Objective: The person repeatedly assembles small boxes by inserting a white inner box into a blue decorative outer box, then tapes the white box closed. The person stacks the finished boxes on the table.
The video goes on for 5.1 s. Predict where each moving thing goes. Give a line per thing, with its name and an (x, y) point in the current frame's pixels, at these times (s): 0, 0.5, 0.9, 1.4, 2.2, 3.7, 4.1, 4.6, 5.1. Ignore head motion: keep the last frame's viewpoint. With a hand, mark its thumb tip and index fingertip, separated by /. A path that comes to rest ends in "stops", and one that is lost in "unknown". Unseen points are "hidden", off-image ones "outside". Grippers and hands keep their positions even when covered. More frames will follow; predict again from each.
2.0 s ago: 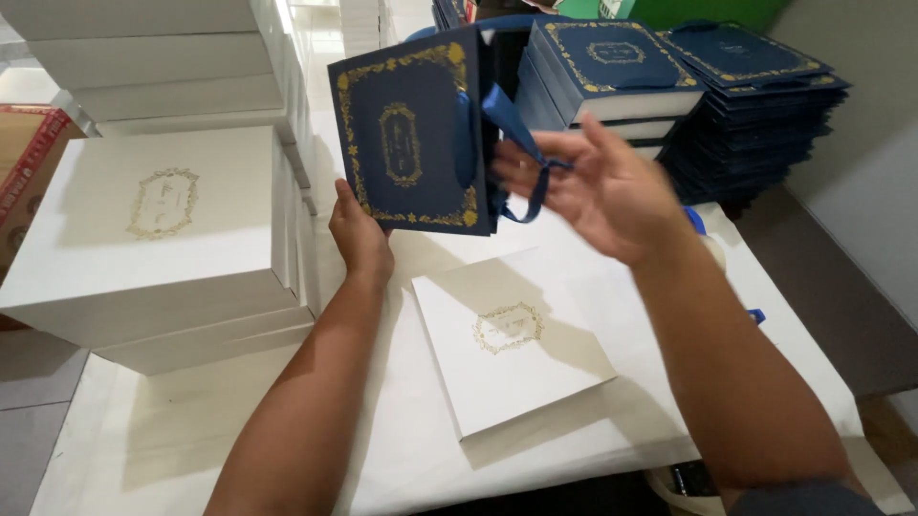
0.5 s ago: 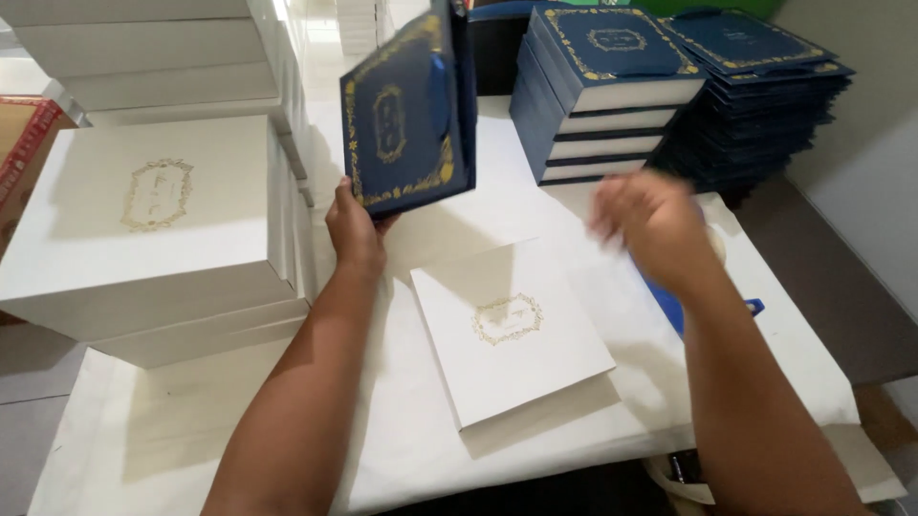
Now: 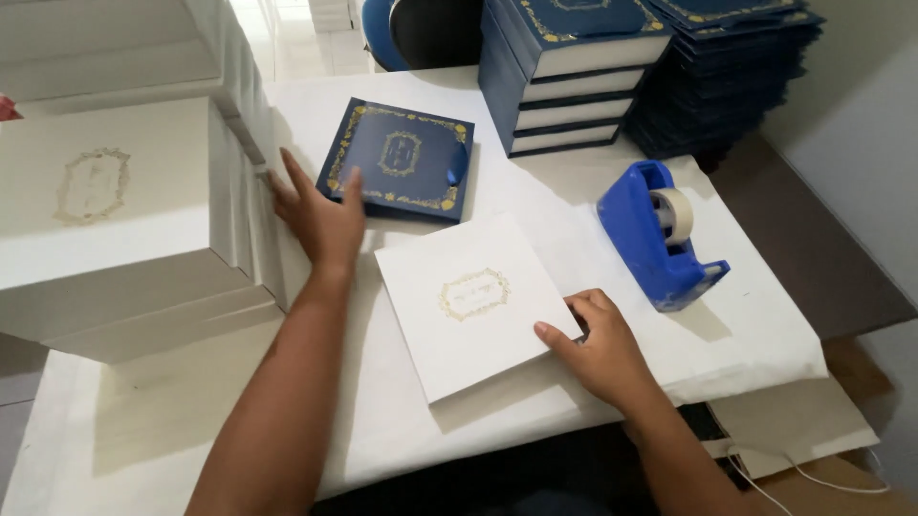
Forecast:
blue gold-patterned outer box with ribbon handles: (400, 158) (400, 158) (400, 158) (401, 159) (420, 183) (416, 182) (413, 182) (405, 187) (404, 193)
white box with gold emblem: (475, 298) (484, 288) (511, 274) (558, 292) (549, 305) (549, 259) stops
left hand: (355, 170)/(293, 155) (415, 236)/(418, 225) (441, 231)/(435, 221) (471, 206)/(450, 165) (428, 258)/(445, 214) (425, 280)/(424, 273) (415, 288)/(422, 288) (419, 293)/(408, 304) (422, 299)/(418, 307)
right hand: (531, 327)/(555, 317) (620, 323)/(571, 279) (537, 305)/(587, 269) (598, 302)/(604, 291) (598, 295)/(572, 291) (594, 253)/(569, 251) (592, 246)/(567, 246) stops

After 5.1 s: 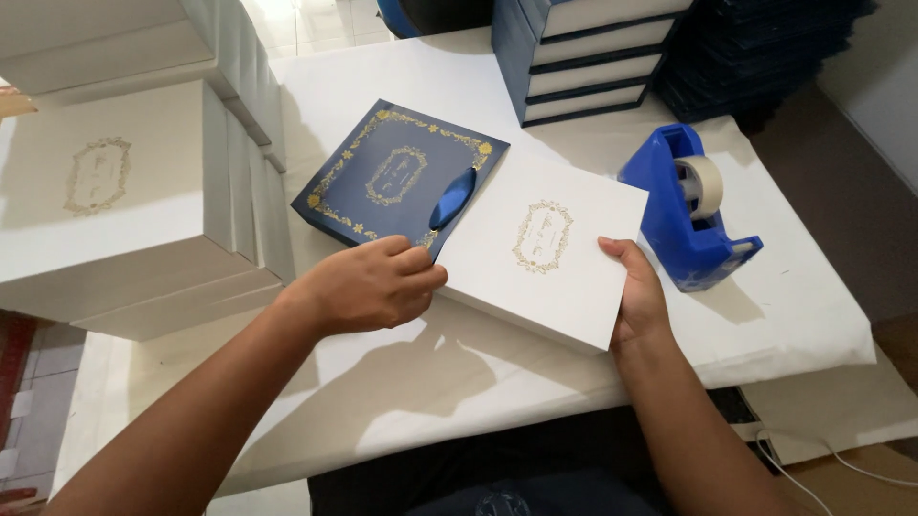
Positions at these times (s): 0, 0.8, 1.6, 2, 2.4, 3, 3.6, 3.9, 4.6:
blue gold-patterned outer box with ribbon handles: (397, 176) (396, 171) (389, 193) (420, 200) (414, 195) (436, 215) (453, 216) (466, 225) (467, 229)
white box with gold emblem: (542, 241) (529, 236) (522, 240) (546, 230) (552, 206) (556, 228) (563, 229) (570, 230) hidden
left hand: (419, 286)/(414, 294) (411, 279)/(408, 284) (382, 197)/(313, 154) (373, 199)/(320, 158) (350, 182)/(329, 155) (372, 199)/(360, 168) (397, 194)/(389, 175) (394, 200)/(402, 186) (400, 213)/(413, 202)
right hand: (590, 227)/(572, 229) (577, 230)/(580, 230) (571, 227)/(568, 220) (592, 216)/(584, 203) (565, 190)/(566, 168) (555, 196)/(531, 194) (607, 179)/(543, 167) (580, 184)/(539, 181) (568, 194)/(534, 198)

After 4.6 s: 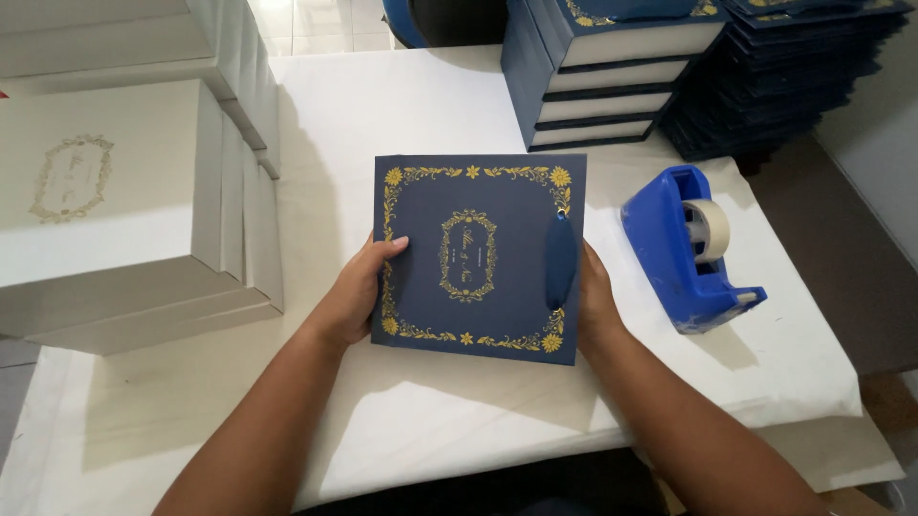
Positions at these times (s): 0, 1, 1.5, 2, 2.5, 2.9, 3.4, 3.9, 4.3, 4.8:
blue gold-patterned outer box with ribbon handles: (475, 257) (478, 256) (456, 221) (458, 219) (469, 236) (487, 272) (488, 199) (478, 32) outside outside
white box with gold emblem: hidden (493, 277) (451, 175) (457, 176) (467, 218) hidden hidden hidden outside (656, 6)
left hand: (408, 236)/(419, 223) (371, 218)/(448, 224) (413, 244)/(369, 186) (406, 239)/(365, 181) (412, 268)/(372, 224) (451, 323)/(456, 323) (363, 231)/(358, 193) (427, 62)/(414, 65) outside outside
right hand: (581, 230)/(545, 229) (586, 232)/(544, 155) (498, 229)/(538, 154) (505, 236)/(500, 174) (633, 211)/(567, 180) (660, 255)/(565, 271) (582, 266)/(566, 228) (509, 206)/(490, 208) (482, 255)/(487, 242) (480, 253)/(486, 242)

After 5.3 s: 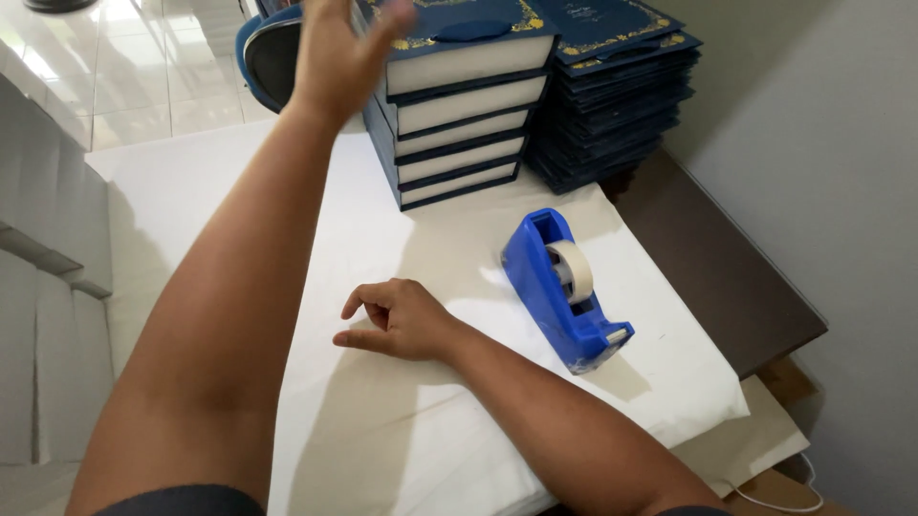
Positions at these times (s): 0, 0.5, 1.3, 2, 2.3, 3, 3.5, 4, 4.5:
left hand: (427, 37)/outside (453, 107)/(411, 24) (445, 96)/(407, 27) (422, 156)/(346, 59) (345, 340)/(336, 296) (310, 395)/(303, 339) (314, 398)/(317, 378) outside outside
right hand: (339, 339)/(350, 323) (340, 338)/(351, 325) (340, 337)/(352, 325) (343, 333)/(354, 327) (351, 327)/(353, 316) (355, 332)/(353, 321) outside outside outside

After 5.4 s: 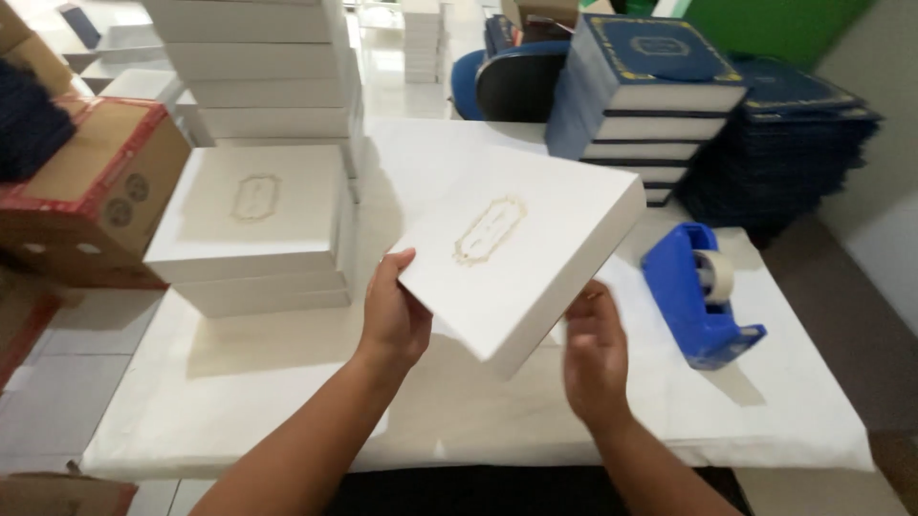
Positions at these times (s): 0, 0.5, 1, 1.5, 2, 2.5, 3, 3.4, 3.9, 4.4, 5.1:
white box with gold emblem: (509, 247) (494, 277) (490, 245) (498, 258) (497, 256) (482, 246) (473, 242) (472, 242) (471, 243) (466, 240) (463, 238)
piece of clear tape: hidden hidden hidden hidden hidden hidden hidden (747, 305) (755, 302) (760, 329) (759, 342)
left hand: (411, 245)/(424, 235) (452, 251)/(465, 269) (472, 277)/(451, 241) (479, 281)/(451, 243) (480, 278)/(447, 237) (470, 280)/(448, 245) (469, 271)/(444, 233) (469, 271)/(448, 240) (468, 273)/(448, 243) (466, 272)/(446, 241) (461, 271)/(441, 238)
right hand: (555, 339)/(581, 281) (560, 274)/(574, 226) (534, 250)/(548, 235) (567, 248)/(559, 253) (582, 258)/(561, 258) (707, 216)/(707, 227) (754, 305)/(742, 324) (759, 303)/(754, 313) (764, 311)/(762, 301) (796, 321)/(800, 292) (762, 343)/(771, 332)

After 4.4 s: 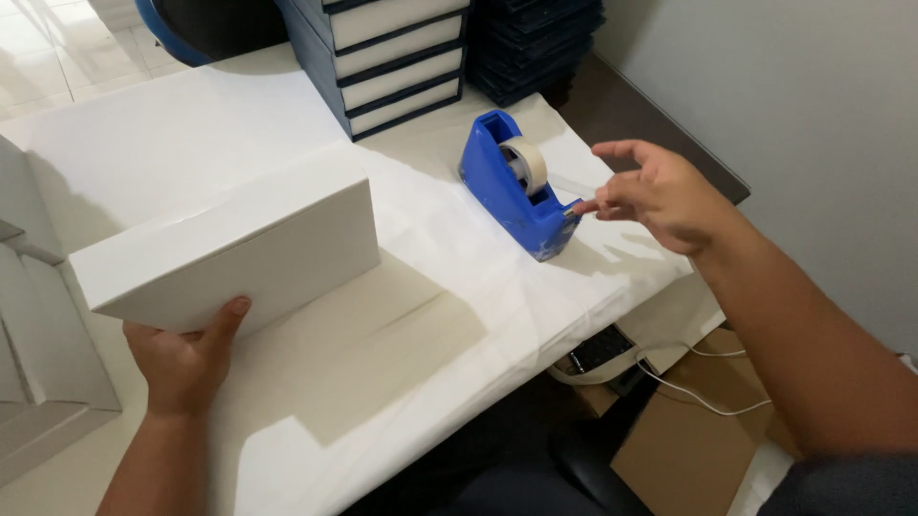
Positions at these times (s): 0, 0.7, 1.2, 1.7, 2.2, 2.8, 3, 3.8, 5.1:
white box with gold emblem: (232, 248) (227, 250) (227, 250) (231, 249) (248, 248) (237, 250) (230, 261) (210, 268) (214, 270)
piece of clear tape: (572, 208) (576, 219) (575, 222) (588, 236) (562, 238) (312, 229) (267, 236) (205, 226) (198, 218)
left hand: (240, 298)/(195, 269) (235, 299)/(186, 268) (234, 299)/(183, 265) (240, 295)/(88, 269) (250, 261)/(196, 232) (225, 245)/(186, 247) (219, 243)/(193, 239) (201, 239)/(188, 236) (210, 240)/(180, 225)
right hand: (597, 190)/(593, 154) (579, 220)/(583, 204) (572, 220)/(583, 227) (590, 235)/(596, 241) (563, 254)/(554, 214) (314, 249)/(318, 226) (268, 251)/(279, 237) (204, 224)/(233, 227) (192, 202)/(209, 207)

